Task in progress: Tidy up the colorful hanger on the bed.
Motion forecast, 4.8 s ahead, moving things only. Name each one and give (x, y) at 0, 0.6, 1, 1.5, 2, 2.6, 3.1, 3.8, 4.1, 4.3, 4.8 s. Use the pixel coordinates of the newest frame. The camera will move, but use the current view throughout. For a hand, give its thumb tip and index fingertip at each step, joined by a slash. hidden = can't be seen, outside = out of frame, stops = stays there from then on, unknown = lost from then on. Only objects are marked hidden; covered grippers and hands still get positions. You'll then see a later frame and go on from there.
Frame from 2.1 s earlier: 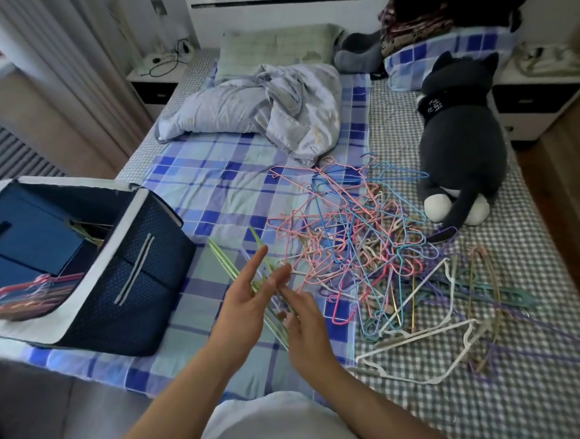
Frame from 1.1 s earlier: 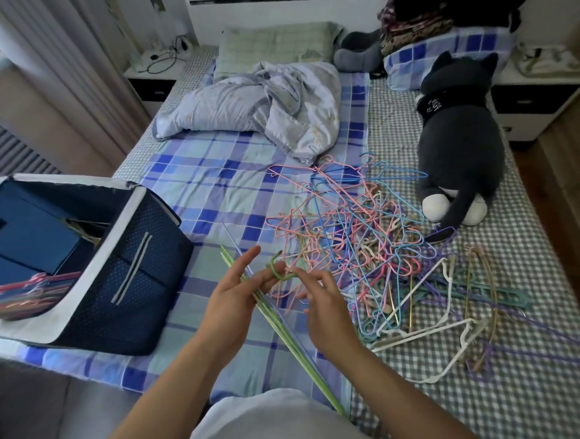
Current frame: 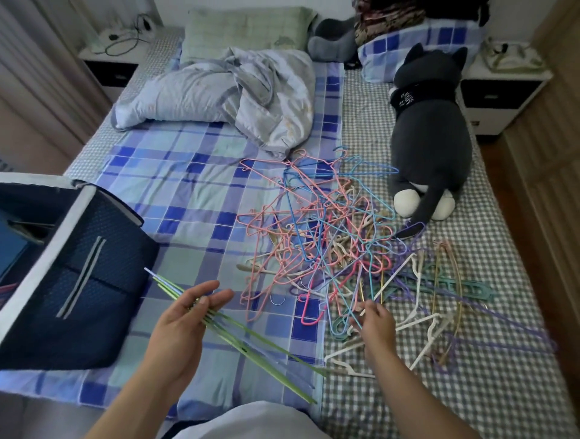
bunch of colorful hangers: (231, 335) (235, 311) (231, 314) (204, 329) (199, 323) (198, 315) (203, 323) (202, 338) (205, 335) (211, 331) (202, 339)
teal hanger: (344, 291) (274, 271) (247, 301) hidden hidden hidden hidden hidden hidden hidden hidden
bright blue hanger: (305, 204) (305, 204) (305, 204) (305, 204) (293, 201) (291, 200) (281, 266) (294, 278) (292, 266) (293, 268) (310, 279)
left hand: (206, 300)/(218, 287) (195, 243)/(205, 233) (181, 236)/(206, 229) (180, 292)/(190, 273) (172, 294)/(183, 278) (168, 288)/(180, 271) (174, 285)/(185, 271) (171, 302)/(185, 287) (177, 297)/(190, 283) (180, 295)/(193, 280) (175, 300)/(188, 285)
right hand: (369, 304)/(356, 308) (315, 322)/(320, 336) (313, 342)/(320, 356) (314, 324)/(312, 327) (315, 256)/(309, 250) (308, 251)/(305, 244) (301, 314)/(299, 303) (327, 322)/(319, 305) (328, 307)/(320, 297) (327, 304)/(321, 299) (359, 317)/(348, 309)

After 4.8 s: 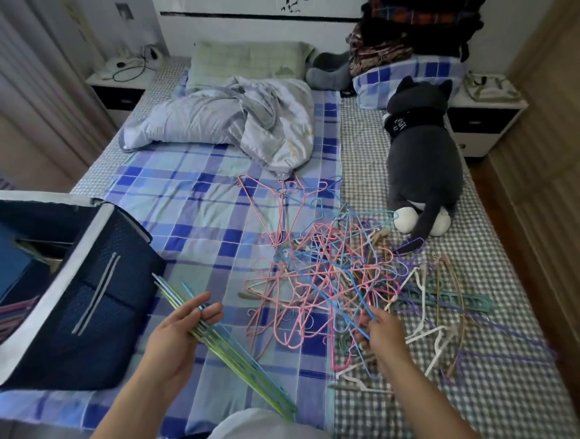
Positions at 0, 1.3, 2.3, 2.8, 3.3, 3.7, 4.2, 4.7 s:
bunch of colorful hangers: (227, 350) (232, 355) (234, 308) (231, 349) (212, 367) (221, 355) (213, 359) (221, 332)
bright blue hanger: (331, 290) (328, 299) (232, 308) (237, 332) hidden hidden hidden hidden
light pink hanger: hidden hidden hidden hidden (332, 275) (316, 263) (329, 257) (240, 292)
left hand: (200, 312)/(212, 297) (203, 313)/(215, 299) (209, 262)/(214, 248) (198, 316)/(210, 305) (181, 337)/(193, 323) (190, 322)/(201, 310) (182, 317)/(193, 300) (191, 297)/(191, 274)
right hand: (371, 328)/(360, 321) (368, 313)/(360, 298) (335, 340)/(301, 314) (360, 312)/(366, 293) (357, 270)/(351, 271) (356, 225)/(345, 222) (375, 249)/(372, 244) (325, 333)/(321, 328)

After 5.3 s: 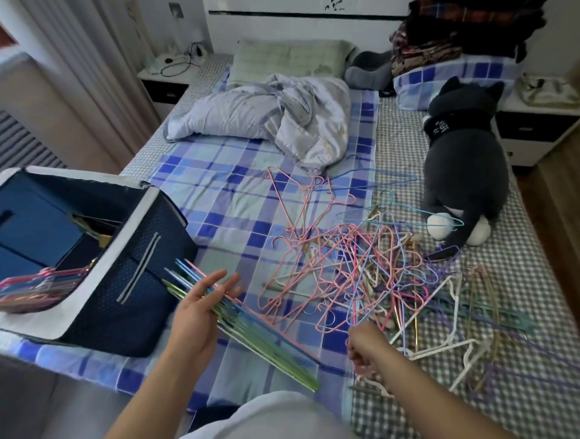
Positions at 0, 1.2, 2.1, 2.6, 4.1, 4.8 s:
bunch of colorful hangers: (245, 324) (206, 296) (214, 286) (213, 277) (206, 275) (207, 268)
light pink hanger: (249, 310) (218, 288) (226, 280) (226, 284) hidden hidden
pale lavender-blue hanger: (364, 285) (353, 280) (358, 264) (324, 276) (251, 253) (234, 268)
left hand: (225, 290)/(228, 275) (200, 255)/(211, 249) (204, 250)/(215, 246) (206, 206)/(225, 212) (180, 186)/(200, 194) (205, 212)/(213, 199)
right hand: (358, 338)/(351, 342) (355, 321)/(353, 313) (368, 286)/(362, 286) (314, 318)/(318, 280) (290, 337)/(270, 310) (281, 330)/(281, 294)

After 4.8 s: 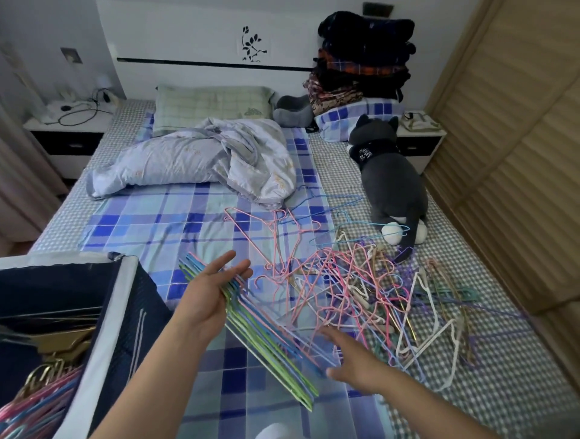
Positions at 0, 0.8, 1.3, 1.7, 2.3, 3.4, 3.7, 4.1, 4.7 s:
bunch of colorful hangers: (254, 330) (326, 271) (339, 263) (346, 278) (342, 296) (311, 332) (297, 351) (302, 373) (287, 380)
sky blue hanger: (362, 226) (362, 226) (360, 229) (368, 208) (365, 230) (299, 300) (303, 349) (294, 399) (283, 399)
left hand: (237, 271)/(237, 256) (299, 236)/(299, 238) (314, 233)/(314, 234) (317, 247)/(317, 246) (289, 232)/(290, 226) (254, 263)/(253, 253) (235, 312)/(238, 305) (232, 357)/(217, 350) (204, 355)/(187, 351)
right hand: (330, 369)/(316, 333) (390, 239)/(391, 243) (393, 225)/(395, 228) (405, 206)/(403, 203) (444, 248)/(442, 235) (399, 340)/(380, 332) (359, 364)/(355, 363) (295, 369)/(291, 368) (301, 376)/(295, 366)

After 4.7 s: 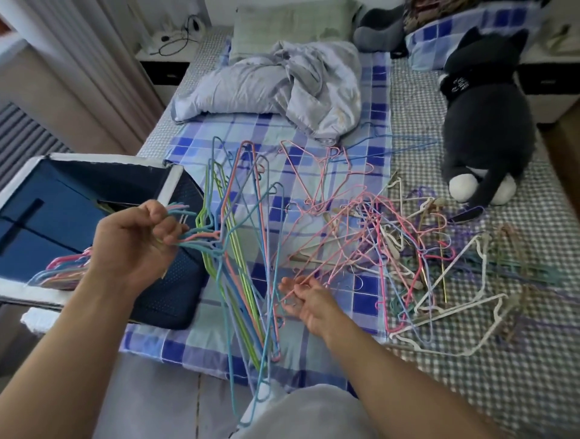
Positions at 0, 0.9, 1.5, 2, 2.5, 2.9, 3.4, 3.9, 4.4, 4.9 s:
bunch of colorful hangers: (237, 267) (219, 257) (243, 295) (247, 288) (287, 285) (264, 289) (253, 303) (268, 279) (298, 297) (286, 251)
sky blue hanger: (256, 294) (234, 285) hidden hidden hidden hidden hidden hidden hidden hidden
pink hanger: (322, 262) (334, 285) (427, 282) (407, 221) (265, 202) (285, 230) (346, 195) (305, 230) (322, 281) (296, 247)
left hand: (155, 220)/(154, 219) (169, 206)/(167, 207) (233, 245)/(239, 243) (243, 237)/(251, 229) (265, 199)/(275, 209) (274, 214)/(286, 237) (231, 212)/(261, 222) (215, 193)/(252, 192) (260, 218)/(275, 207) (262, 205)/(265, 197)
right hand: (293, 291)/(291, 282) (317, 314)/(309, 308) (422, 327)/(417, 321) (395, 268)/(387, 238) (297, 252)/(289, 238) (319, 220)/(311, 243) (365, 180)/(354, 178) (303, 229)/(284, 207) (306, 261)/(296, 255) (357, 196)/(359, 205)

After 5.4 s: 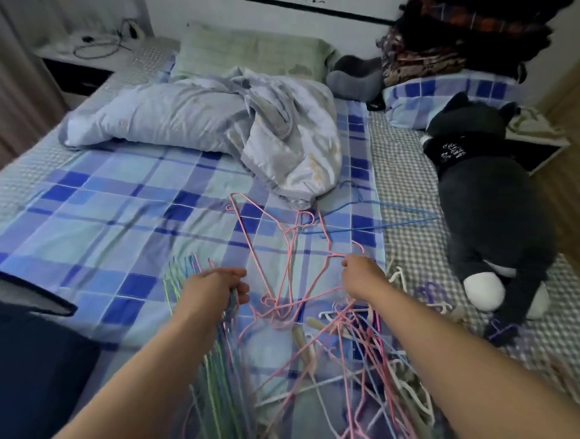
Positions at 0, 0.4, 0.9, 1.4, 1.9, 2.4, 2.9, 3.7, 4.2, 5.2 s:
bunch of colorful hangers: (213, 348) (231, 285) (233, 296) outside hidden outside outside hidden hidden hidden
blue hanger: (367, 213) (367, 213) (433, 245) (549, 181) (429, 425) outside outside outside hidden hidden
salmon pink hanger: (313, 264) (313, 264) (315, 260) (376, 115) outside outside outside hidden hidden hidden
left hand: (235, 282)/(245, 279) (302, 279)/(310, 284) (286, 273)/(295, 272) (122, 398)/(152, 387) outside outside outside unknown
right hand: (351, 271)/(344, 268) (336, 235)/(339, 219) (338, 235)/(342, 230) (431, 107)/(451, 99) outside outside outside unknown

